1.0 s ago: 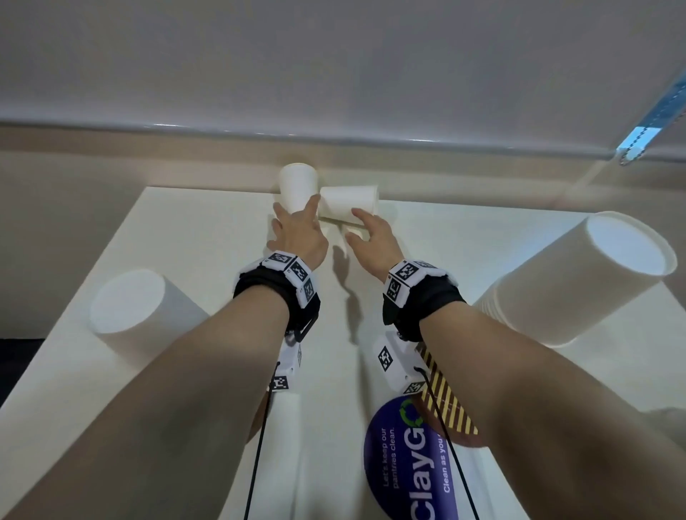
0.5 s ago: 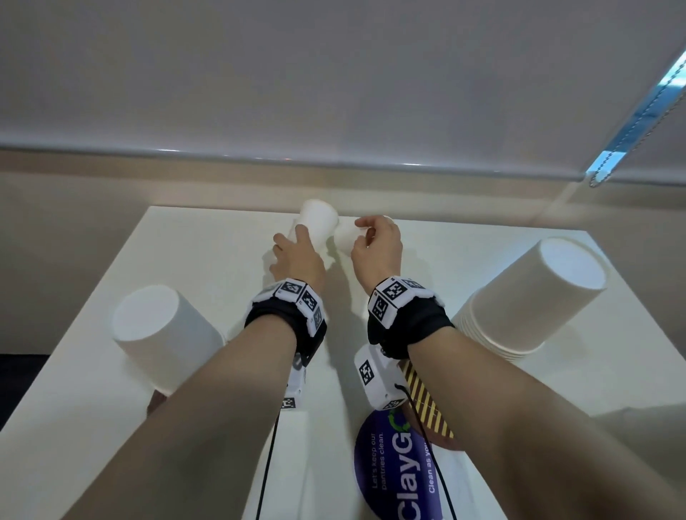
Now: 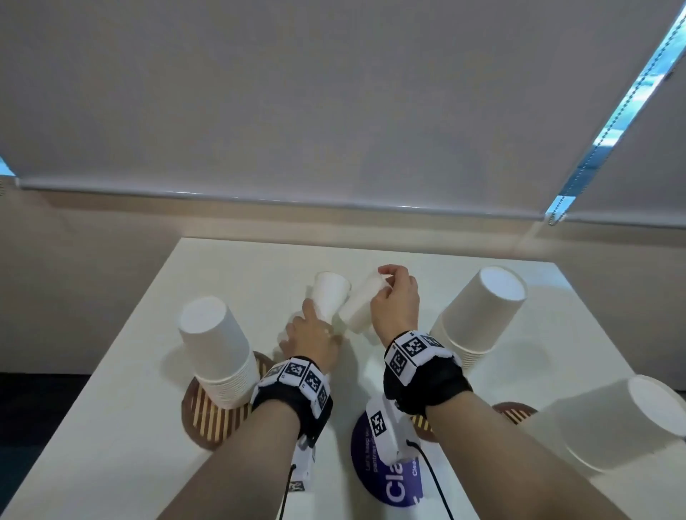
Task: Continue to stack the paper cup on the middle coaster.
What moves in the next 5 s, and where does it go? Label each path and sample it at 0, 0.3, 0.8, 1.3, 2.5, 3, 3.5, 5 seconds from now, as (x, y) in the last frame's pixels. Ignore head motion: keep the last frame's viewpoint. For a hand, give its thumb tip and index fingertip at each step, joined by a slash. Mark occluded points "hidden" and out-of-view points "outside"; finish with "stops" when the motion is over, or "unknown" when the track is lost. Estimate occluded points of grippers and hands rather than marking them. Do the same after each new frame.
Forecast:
white paper cup: (329, 295) (346, 302) (348, 297) (320, 330) (635, 321) (606, 410) stops
white paper cup: (363, 300) (381, 298) (392, 282) (388, 309) hidden hidden hidden hidden
left hand: (337, 332)/(309, 305) (341, 329)/(312, 289) (362, 319)/(358, 290) (318, 322)/(302, 310) (532, 322)/(488, 271) (414, 317)/(390, 264) (244, 368)/(206, 320) (401, 398)/(345, 343)
right hand: (390, 290)/(383, 268) (408, 291)/(402, 269) (415, 283)/(416, 260) (420, 308)/(414, 281) (463, 359)/(481, 313) (434, 377)/(473, 335) (419, 353)/(452, 318) (530, 494)/(578, 494)

